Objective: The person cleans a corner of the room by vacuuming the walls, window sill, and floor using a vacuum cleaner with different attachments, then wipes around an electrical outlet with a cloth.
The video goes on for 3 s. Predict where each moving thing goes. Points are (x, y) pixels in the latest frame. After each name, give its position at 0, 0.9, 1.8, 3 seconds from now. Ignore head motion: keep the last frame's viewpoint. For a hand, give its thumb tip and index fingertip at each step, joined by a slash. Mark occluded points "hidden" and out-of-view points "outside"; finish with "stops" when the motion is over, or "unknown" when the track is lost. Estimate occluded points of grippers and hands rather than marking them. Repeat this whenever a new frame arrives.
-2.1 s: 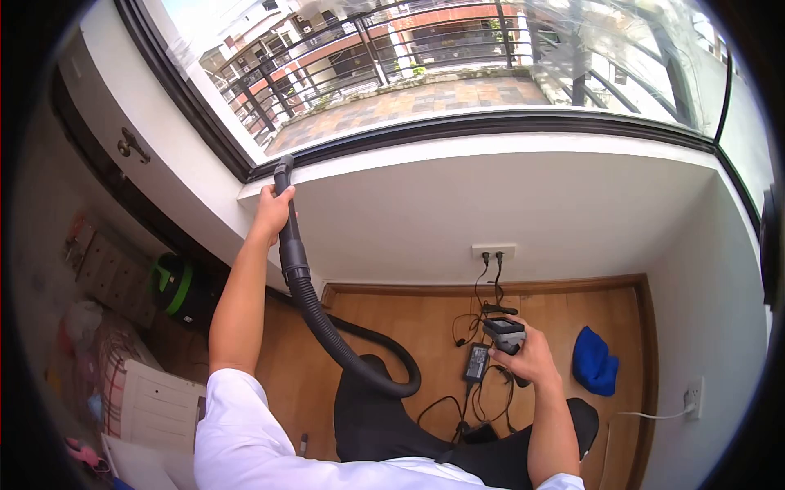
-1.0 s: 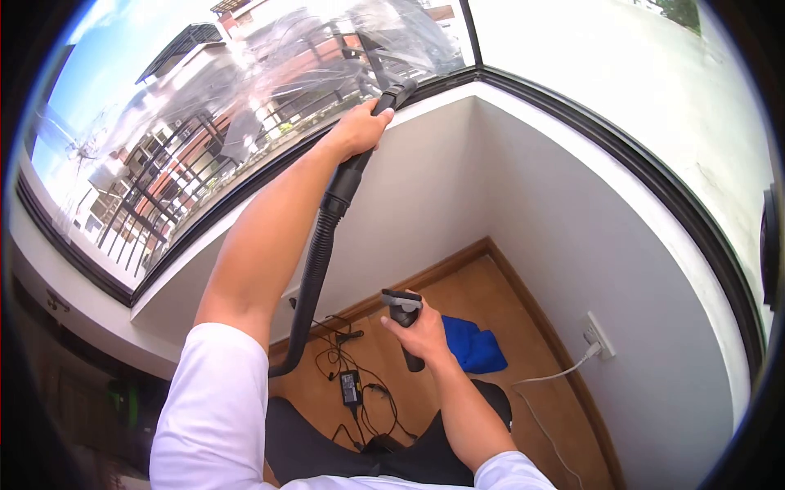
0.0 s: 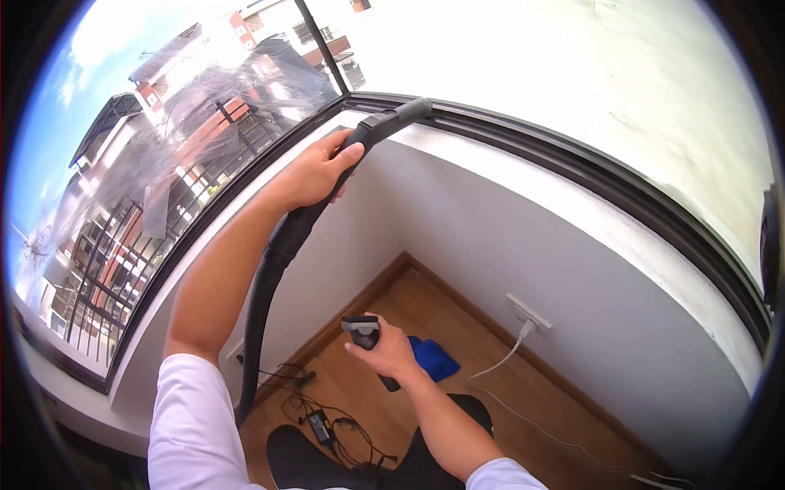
black vacuum hose with handle: (321, 196) (638, 370) (331, 330) (236, 416)
grey vacuum brush attachment: (365, 336) hidden (324, 440) (368, 469)
left hand: (359, 147)/(361, 142) (681, 383)/(677, 313) (339, 318)/(354, 259) (211, 449)/(214, 454)
right hand: (351, 343)/(370, 314) (371, 333)/(386, 314) (293, 445)/(325, 379) outside/(389, 414)

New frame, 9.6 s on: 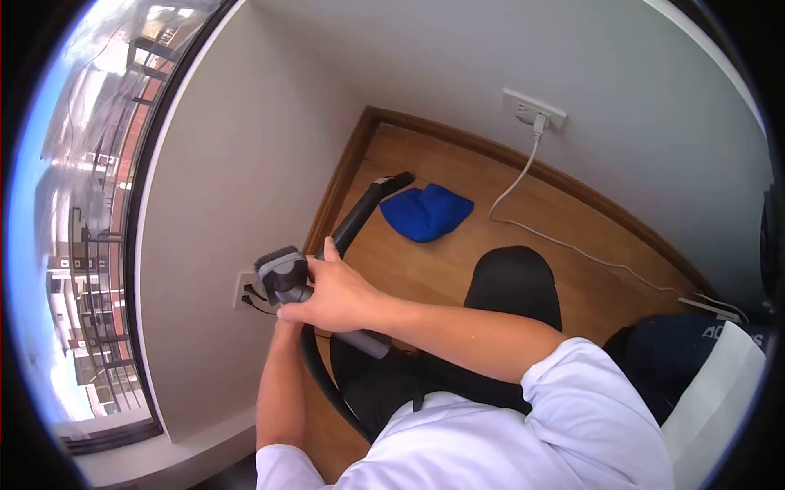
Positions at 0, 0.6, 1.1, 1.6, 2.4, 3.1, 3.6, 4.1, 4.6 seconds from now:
black vacuum hose with handle: (346, 230) (339, 223) (272, 277) (348, 166) (378, 191) (428, 212) (433, 173) (411, 170) (435, 184)
grey vacuum brush attachment: (292, 284) (397, 173) (487, 95) (620, 120) (610, 109) (649, 188) (718, 210) (710, 196) (699, 190)
blue microfiber cloth: (426, 212) (450, 190) (444, 113) (577, 104) (562, 91) (670, 119) (708, 141) (698, 141) (690, 127)
left hand: (321, 285)/(316, 275) (322, 254)/(311, 246) (260, 316)/(255, 303) (350, 179)/(334, 174) (371, 209)/(360, 195) (417, 230)/(413, 206) (402, 222)/(388, 174) (377, 219)/(362, 174) (393, 230)/(382, 189)
right hand: (287, 309)/(298, 272) (389, 159)/(390, 169) (500, 60)/(474, 61) (660, 108)/(616, 63) (650, 94)/(611, 56) (704, 153)/(674, 92) unknown

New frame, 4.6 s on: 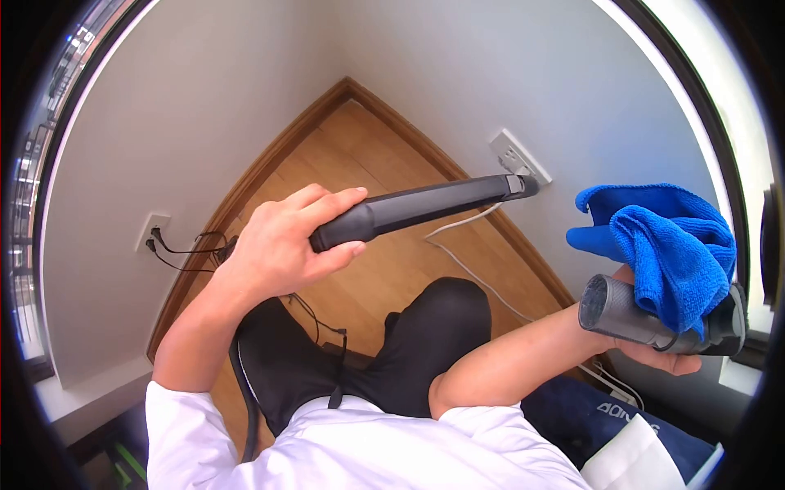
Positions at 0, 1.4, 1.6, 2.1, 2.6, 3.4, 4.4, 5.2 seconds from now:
black vacuum hose with handle: (411, 208) (383, 164) (351, 141) (301, 106) (320, 125) (317, 123) (341, 245) (227, 239)
grey vacuum brush attachment: (662, 326) (652, 277) (651, 279) (655, 279) (649, 283) (641, 285) (634, 262) (637, 263)
blue microfiber cloth: (662, 247) (636, 203) (635, 206) (632, 204) (629, 205) (629, 206) (624, 193) (610, 193)
left hand: (344, 243)/(348, 189) (353, 182)/(353, 154) (326, 157)/(324, 132) (293, 128)/(278, 111) (307, 146)/(291, 130) (311, 146)/(295, 131) (308, 258)/(307, 234) (226, 265)/(213, 249)
right hand: (691, 378)/(723, 274) (684, 324)/(700, 226) (684, 322)/(698, 225) (680, 324)/(698, 229) (678, 329)/(699, 236) (683, 317)/(695, 226) (697, 293)/(692, 218) (693, 277)/(687, 197)

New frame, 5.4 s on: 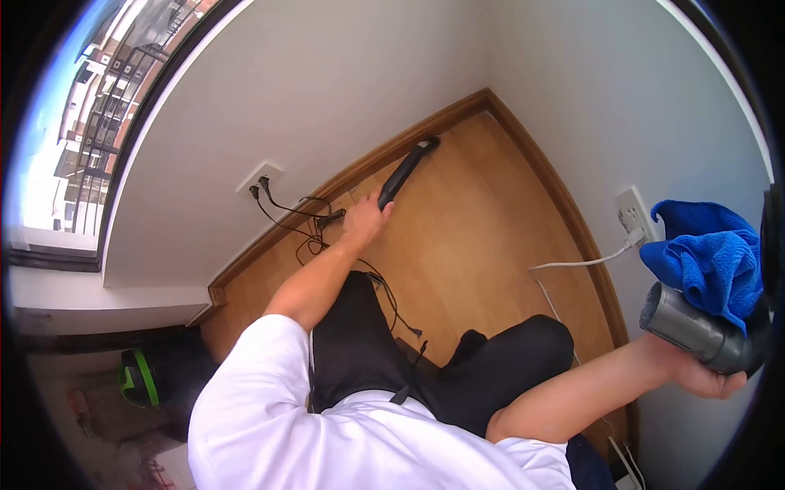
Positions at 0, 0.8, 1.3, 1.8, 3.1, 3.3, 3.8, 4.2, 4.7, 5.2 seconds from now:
black vacuum hose with handle: (400, 176) (324, 223) (413, 134) (451, 108) (482, 248) (428, 242) (418, 299) (393, 292) (432, 339) (455, 280)
grey vacuum brush attachment: (711, 339) (714, 342) (715, 344) (715, 333) (672, 403) (610, 484) outside outside outside outside
blue microfiber cloth: (708, 260) (708, 265) (708, 268) (706, 257) (656, 285) (625, 356) (540, 477) outside outside outside
left hand: (390, 206)/(378, 188) (313, 248)/(305, 222) (401, 160)/(390, 139) (441, 134)/(430, 114) (455, 273)/(464, 249) (407, 270)/(417, 247) (385, 298)/(399, 276) (363, 300)/(372, 278) (405, 327)/(420, 307) (426, 306)/(433, 279)

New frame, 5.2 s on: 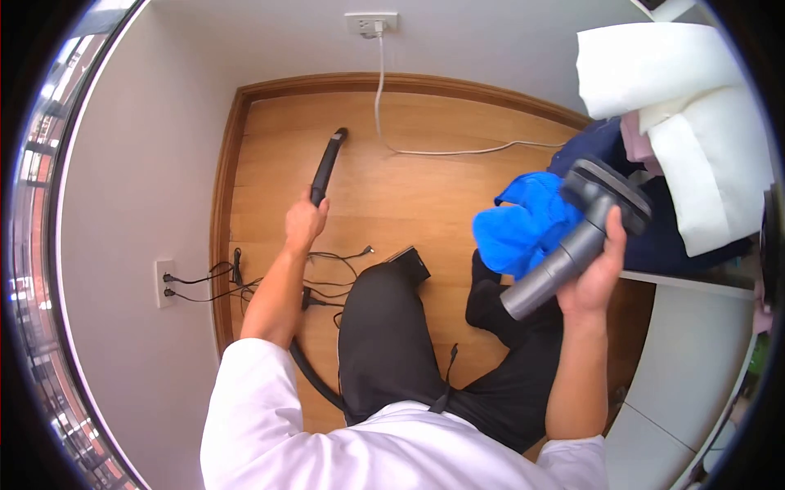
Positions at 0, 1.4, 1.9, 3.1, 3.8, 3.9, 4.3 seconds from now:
black vacuum hose with handle: (325, 169) (372, 352) (271, 267) (400, 169) (321, 208) (283, 197) (332, 278)
grey vacuum brush attachment: (586, 235) (491, 171) (319, 179) (448, 112) (359, 132) (305, 123) (392, 200)
blue microfiber cloth: (525, 224) (425, 182) (450, 237) (537, 248) (521, 243) (520, 248) (513, 246)
left hand: (332, 204)/(316, 189) (355, 405)/(333, 372) (274, 309)/(254, 288) (395, 206)/(376, 183) (322, 243)/(300, 228) (294, 228)/(272, 218) (321, 311)/(305, 284)
right hand: (618, 209)/(578, 192) (506, 143)/(463, 140) (439, 187)/(462, 182) (543, 216)/(550, 209) (532, 207)/(539, 203) (532, 207)/(537, 204) (527, 211)/(531, 208)

